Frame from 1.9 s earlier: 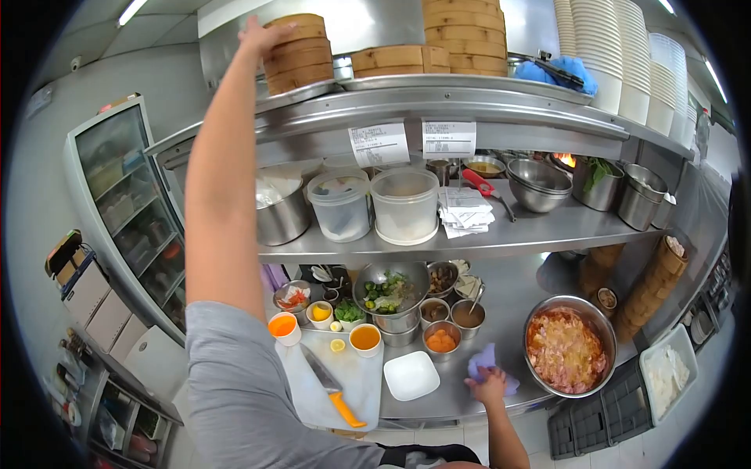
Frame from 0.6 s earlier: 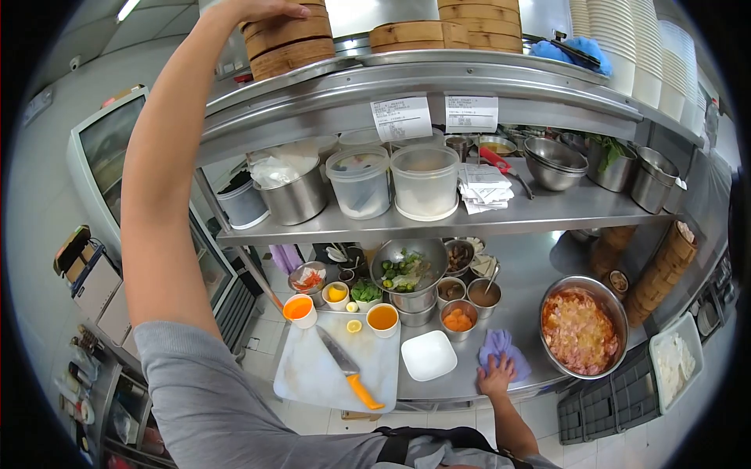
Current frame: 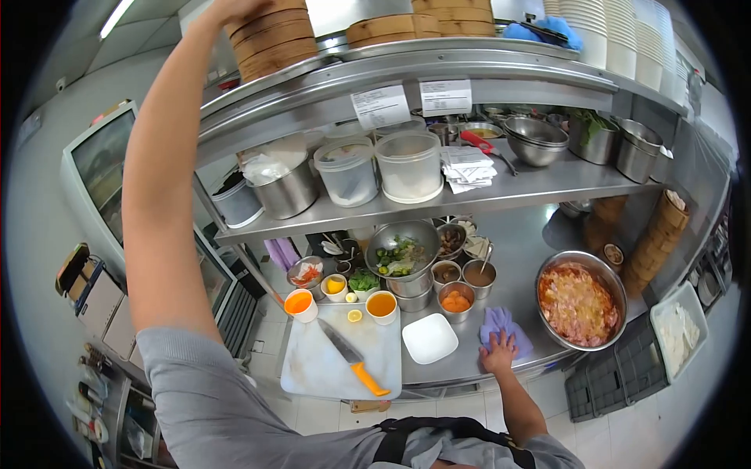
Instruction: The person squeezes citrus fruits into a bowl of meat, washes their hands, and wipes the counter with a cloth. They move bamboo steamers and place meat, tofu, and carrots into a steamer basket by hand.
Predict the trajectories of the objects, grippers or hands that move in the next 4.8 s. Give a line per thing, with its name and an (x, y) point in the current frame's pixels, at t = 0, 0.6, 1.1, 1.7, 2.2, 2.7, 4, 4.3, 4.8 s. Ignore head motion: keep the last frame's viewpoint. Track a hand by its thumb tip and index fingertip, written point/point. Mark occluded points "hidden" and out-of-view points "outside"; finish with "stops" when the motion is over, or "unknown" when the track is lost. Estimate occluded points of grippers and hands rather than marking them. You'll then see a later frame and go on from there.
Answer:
small bamboo steamer basket: (264, 8) (380, 218) (454, 359) (473, 385) (447, 402) (420, 411) (494, 336) stops
purple cloth: (503, 332) (495, 333) (505, 329) (513, 279) (531, 255) (539, 247) (613, 306) (609, 302) (639, 297)
large steel bowl of marinated meat: (581, 301) (581, 301) (581, 301) (581, 301) (581, 301) (581, 301) (573, 274) (565, 257) (570, 261)
left hand: outside outside (450, 381)/(448, 365) (484, 401)/(477, 391) (446, 419)/(440, 408) (418, 429)/(387, 403) (564, 303)/(563, 301) (559, 279)/(558, 278) (579, 289)/(576, 286)
right hand: (482, 347)/(493, 331) (456, 209)/(454, 191) (494, 344)/(500, 331) (499, 292)/(501, 282) (508, 260)/(509, 259) (519, 254)/(527, 249) (614, 303)/(614, 299) (601, 310)/(602, 301) (637, 295)/(643, 295)

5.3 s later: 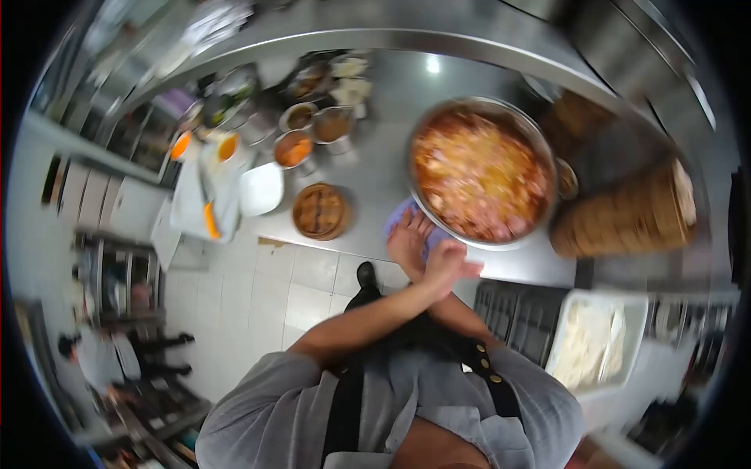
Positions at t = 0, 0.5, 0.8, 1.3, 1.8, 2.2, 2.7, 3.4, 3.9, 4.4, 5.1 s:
purple cloth: (411, 223) (359, 188) (433, 220) (415, 225) stops
small round white dish: hidden hidden hidden (297, 227) (348, 208) (318, 260) (309, 198) (309, 208) stops
clear plastic bag: hidden hidden hidden hidden hidden (218, 217) (191, 257) (180, 217) (163, 207) (175, 212) (174, 217)
portion of brown meat: hidden hidden hidden hidden hidden hidden (193, 261) (180, 221) (163, 210) (177, 212) (176, 221)
orange-handled knife: (207, 202) (207, 202) (207, 202) (207, 202) (207, 202) (207, 202) (207, 202) (215, 199) (195, 197) (225, 202) (218, 195)
left hand: (466, 245)/(465, 239) (296, 225)/(285, 223) (313, 323)/(309, 316) (295, 313)/(291, 310) (212, 211)/(207, 209) (202, 205)/(205, 201) (190, 264)/(190, 252) (173, 209)/(174, 204) (162, 194)/(163, 191) (166, 206)/(166, 205) (162, 197)/(159, 197)
right hand: (399, 221)/(412, 203) (362, 207)/(351, 195) (417, 218)/(425, 204) (299, 258)/(307, 252) (350, 217)/(350, 218) (325, 264)/(326, 267) (311, 210)/(321, 204) (210, 221)/(212, 208) (171, 217)/(179, 201) (209, 226)/(204, 212) (192, 221)/(193, 222)

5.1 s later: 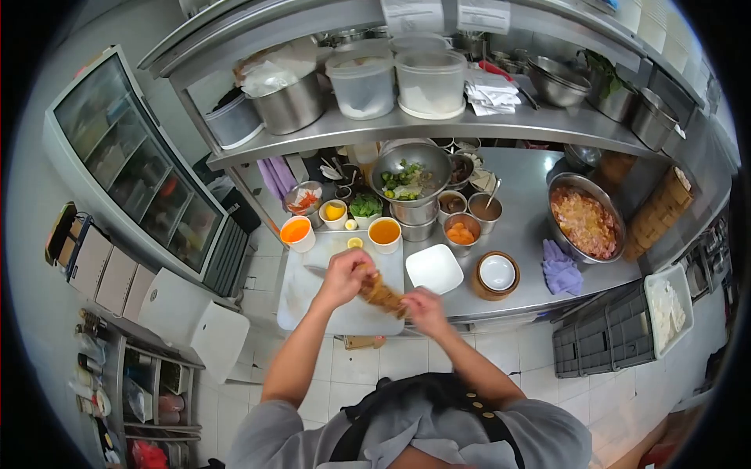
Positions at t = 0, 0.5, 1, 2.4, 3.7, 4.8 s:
purple cloth: (561, 269) (561, 269) (561, 269) (561, 269) (561, 269) (526, 253)
clear plastic bag: (381, 293) (474, 288) (481, 273) (472, 273) (440, 257) (401, 179)
portion of brown meat: (386, 298) (499, 285) (499, 272) stops
left hand: (369, 266)/(368, 265) (499, 243)/(494, 243) (477, 268)/(479, 249) (485, 250)/(484, 246) (474, 249)/(470, 239) (290, 201)/(285, 206)
right hand: (406, 297)/(407, 298) (519, 269)/(519, 268) (522, 267)/(520, 260) (500, 247)/(498, 243) (511, 277)/(514, 266) (525, 262)/(521, 246)

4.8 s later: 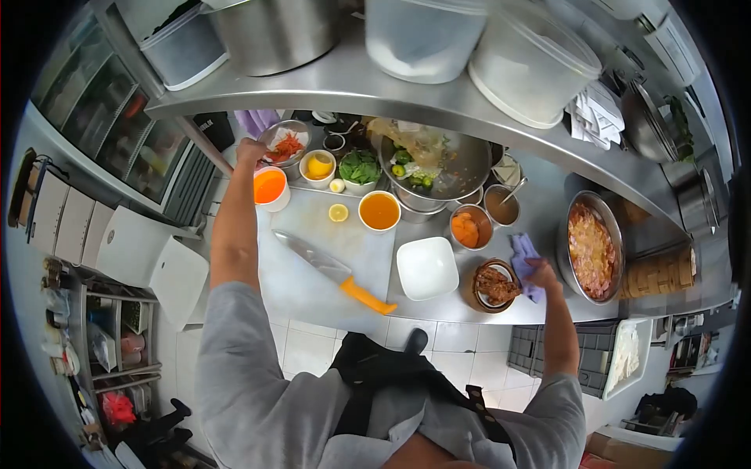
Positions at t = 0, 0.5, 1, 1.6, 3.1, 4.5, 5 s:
clear plastic bag: (413, 141) (421, 159) (434, 170) stops
small steel bowl of shredded carrots: (284, 143) (300, 165) (436, 308) (460, 322) (337, 314) (258, 140) (283, 147)
left hand: (266, 144)/(259, 149) (269, 170)/(266, 176) (415, 310)/(407, 314) (441, 323)/(434, 325) (308, 321)/(311, 319) (239, 144)/(244, 143) (202, 197)/(201, 198)
right hand: (523, 274)/(524, 256) (422, 157)/(416, 153) (442, 308)/(443, 301) (513, 281)/(512, 274) (467, 272)/(464, 265) (373, 201)/(375, 192) (514, 295)/(511, 289)

